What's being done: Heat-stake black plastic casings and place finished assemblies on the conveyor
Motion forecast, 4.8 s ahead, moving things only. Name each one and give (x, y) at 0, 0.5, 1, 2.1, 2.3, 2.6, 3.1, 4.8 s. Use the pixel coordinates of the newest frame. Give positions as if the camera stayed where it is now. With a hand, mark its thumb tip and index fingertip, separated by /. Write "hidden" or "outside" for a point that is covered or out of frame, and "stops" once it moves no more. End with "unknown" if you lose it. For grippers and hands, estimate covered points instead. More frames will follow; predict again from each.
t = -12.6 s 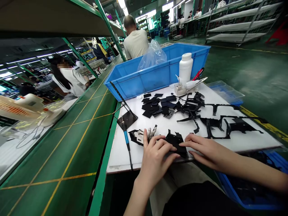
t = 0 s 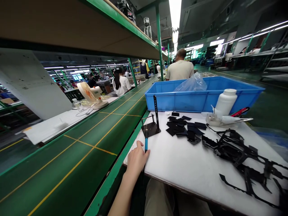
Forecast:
blue-handled soldering iron: (146, 143) (144, 143) (144, 145) (147, 147) (152, 143) (179, 132) (204, 152) hidden
left hand: (147, 150)/(144, 147) (142, 150)/(142, 147) (144, 152)/(143, 149) (149, 151)/(143, 153) (144, 150)/(144, 151) (136, 145)/(141, 149) (143, 146)/(144, 151) (124, 188)/(126, 186)

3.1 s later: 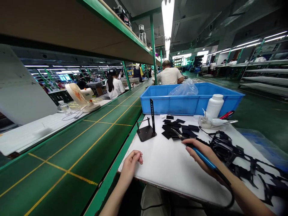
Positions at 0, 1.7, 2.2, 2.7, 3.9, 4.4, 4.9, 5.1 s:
blue-handled soldering iron: (200, 155) hidden (188, 121) (175, 114) (176, 116) stops
left hand: (140, 152)/(141, 157) (120, 201)/(122, 198) (157, 161)/(159, 161) (155, 162)/(156, 166) stops

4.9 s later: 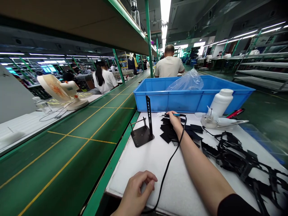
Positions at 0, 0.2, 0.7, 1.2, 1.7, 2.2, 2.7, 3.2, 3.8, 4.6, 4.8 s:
left hand: (154, 179)/(156, 184) (155, 180)/(156, 185) (154, 180)/(156, 185) (154, 180)/(156, 185) (154, 180)/(157, 185) (154, 181)/(156, 185) (154, 180)/(157, 185) (154, 180)/(157, 185) (154, 181)/(156, 185) (155, 179)/(156, 184) (159, 169)/(161, 173)

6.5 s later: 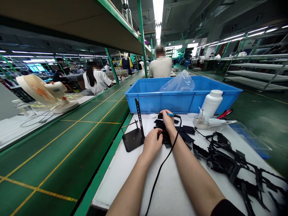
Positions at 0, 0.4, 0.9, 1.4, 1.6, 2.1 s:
blue-handled soldering iron: (170, 115) (172, 107) (135, 166) (134, 161) (151, 168) (231, 202)
left hand: (161, 135)/(164, 132) (158, 132)/(163, 132) (45, 179)/(36, 171) (128, 200)/(128, 178) (231, 202)/(254, 213) (217, 169)/(240, 178)
right hand: (162, 109)/(161, 113) (165, 105)/(161, 108) (136, 158)/(130, 156) (137, 150)/(136, 148) (137, 158)/(136, 154) unknown

